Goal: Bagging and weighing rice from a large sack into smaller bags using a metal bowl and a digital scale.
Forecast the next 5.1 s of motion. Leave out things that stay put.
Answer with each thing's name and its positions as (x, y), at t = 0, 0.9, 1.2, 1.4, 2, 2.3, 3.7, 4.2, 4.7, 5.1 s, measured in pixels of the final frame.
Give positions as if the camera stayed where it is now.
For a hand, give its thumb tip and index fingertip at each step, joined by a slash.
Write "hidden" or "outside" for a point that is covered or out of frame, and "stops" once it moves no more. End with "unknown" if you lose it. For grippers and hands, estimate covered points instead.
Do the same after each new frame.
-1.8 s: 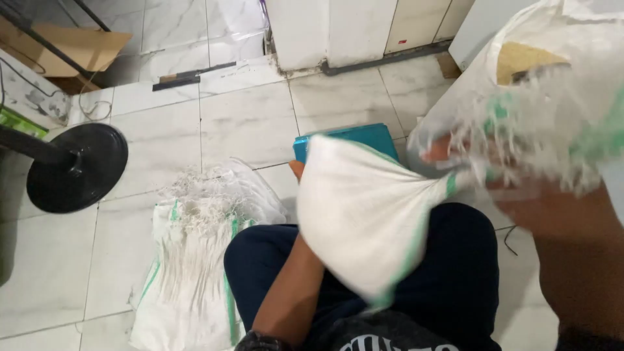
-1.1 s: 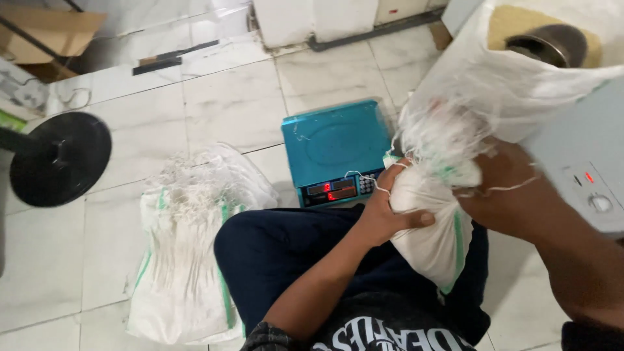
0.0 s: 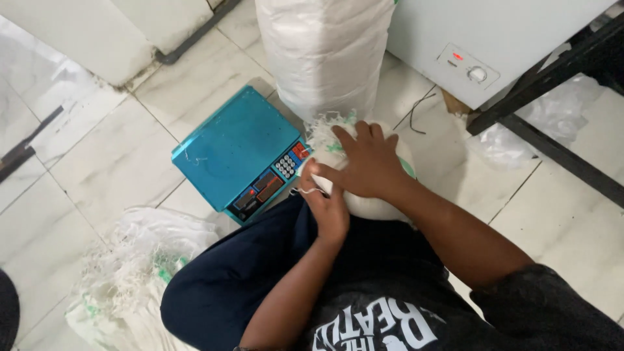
filled small white woven bag with green stripe: (363, 177) (380, 184) (456, 179) (530, 192) (620, 230) (589, 231) hidden hidden hidden hidden
small white woven bag with green stripe: (127, 307) hidden hidden hidden hidden hidden (136, 324) (136, 333) (218, 207) (240, 181)
left hand: (337, 177)/(310, 160) (346, 144)/(336, 153) (295, 204)/(300, 205) (295, 198)/(298, 198) (468, 229)/(463, 212) (463, 225)/(461, 207) (129, 313)/(112, 324) outside (199, 289)/(198, 284) (243, 206)/(220, 192)
right hand: (313, 170)/(337, 130) (364, 183)/(380, 172) (467, 163)/(473, 175) (534, 177)/(548, 192) outside (593, 211)/(611, 220) unknown

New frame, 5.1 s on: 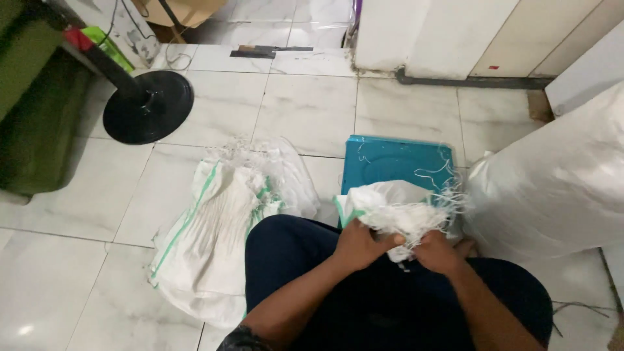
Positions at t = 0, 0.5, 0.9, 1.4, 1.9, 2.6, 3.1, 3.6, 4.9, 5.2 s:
small white woven bag with green stripe: (395, 214) (393, 205) (386, 215) (384, 216) (367, 214) (380, 191) (367, 176) (362, 179) (375, 164) (367, 173)
left hand: (398, 238)/(383, 209) (361, 209)/(357, 200) (364, 228)/(368, 209) (343, 228)/(343, 220) (328, 187)/(332, 182) (323, 193)/(319, 176) (334, 160)/(344, 159) (363, 162)/(366, 166) (328, 155)/(334, 160) (330, 159)/(333, 162)
right hand: (413, 221)/(407, 230) (420, 206)/(422, 203) (389, 227)/(398, 209) (420, 215)/(437, 211) (381, 216)/(385, 207) (430, 163)/(403, 158) (394, 181)/(404, 161) (374, 165)/(377, 144) (400, 170)/(389, 162) (396, 171)/(378, 163)

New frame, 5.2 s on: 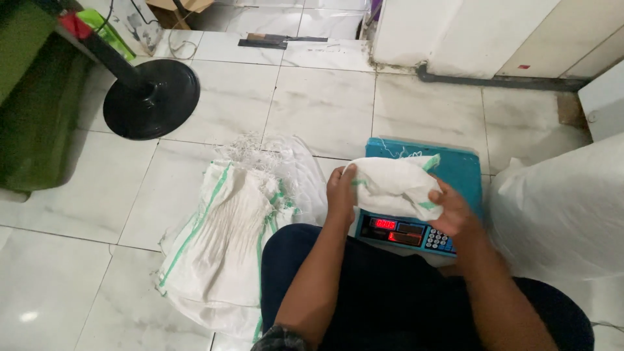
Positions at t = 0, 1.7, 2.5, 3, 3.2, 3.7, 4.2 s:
small white woven bag with green stripe: (395, 185) (432, 182) (422, 206) (436, 175) (433, 183) (420, 171) (432, 183)
left hand: (355, 168)/(358, 171) (434, 242)/(432, 231) (407, 181)/(404, 190) (450, 199)/(446, 185) (411, 168)/(397, 156) (388, 168)/(394, 166) (393, 161)/(395, 171)
right hand: (429, 185)/(408, 175) (432, 189)/(434, 187) (441, 186)/(451, 197) (447, 140)/(449, 163) (423, 159)/(420, 169) (450, 172)/(448, 167) (470, 172)/(457, 167)

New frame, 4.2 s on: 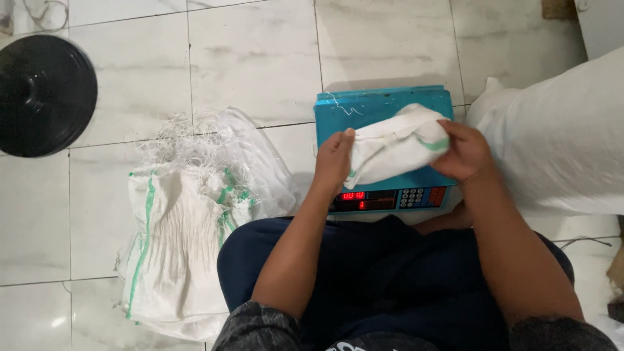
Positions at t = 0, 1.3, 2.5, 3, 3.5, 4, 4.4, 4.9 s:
small white woven bag with green stripe: (395, 146) (397, 137) (385, 139) (390, 135) (383, 135) (380, 133) (382, 134) (389, 134)
left hand: (345, 130)/(351, 140) (433, 182)/(410, 146) (362, 120)/(362, 122) (377, 147)/(375, 143) (365, 151)/(371, 122) (357, 151)/(357, 113) (354, 151)/(352, 107) (370, 142)/(362, 109)
right hand: (438, 123)/(422, 119) (397, 124)/(389, 130) (397, 123)/(393, 119) (398, 161)/(399, 98) (416, 144)/(389, 107) (396, 140)/(391, 142) (370, 160)/(379, 168) (406, 136)/(406, 125)

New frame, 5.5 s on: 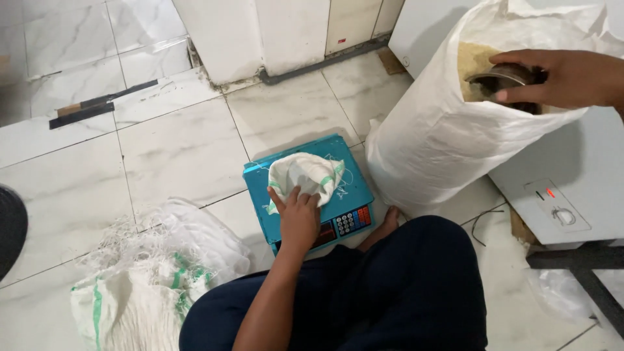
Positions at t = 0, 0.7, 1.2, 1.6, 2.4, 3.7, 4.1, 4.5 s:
metal bowl: (507, 86) (517, 72) (556, 44) (458, 87) (319, 147) (311, 157) stops
left hand: (317, 208)/(318, 199) (319, 205)/(318, 196) (316, 210)/(313, 193) (317, 209)/(310, 187) (296, 198)/(300, 195) (296, 201)/(301, 198) (296, 202)/(301, 198) (305, 204)/(306, 197)
right hand: (500, 96)/(498, 58) (533, 63)/(522, 50) (592, 20)/(553, 17) unknown

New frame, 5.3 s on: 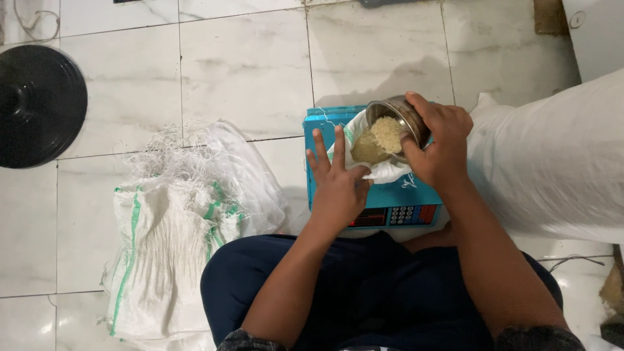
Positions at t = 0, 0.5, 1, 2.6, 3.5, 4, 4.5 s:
small white woven bag with green stripe: (369, 153) (368, 150) (378, 146) (381, 146) (371, 150) (367, 152) (367, 155)
metal bowl: (398, 128) (395, 125) (527, 61) outside (415, 129) (411, 130) (404, 134)
left hand: (368, 181)/(370, 176) (370, 179)/(369, 173) (326, 161)/(342, 143) (330, 163)/(354, 146) (346, 162)/(355, 144) stops
right hand: (406, 136)/(408, 94) (398, 141)/(394, 100) outside/(542, 39) outside (430, 127)/(437, 92) (427, 128)/(435, 93) (418, 131)/(425, 97)

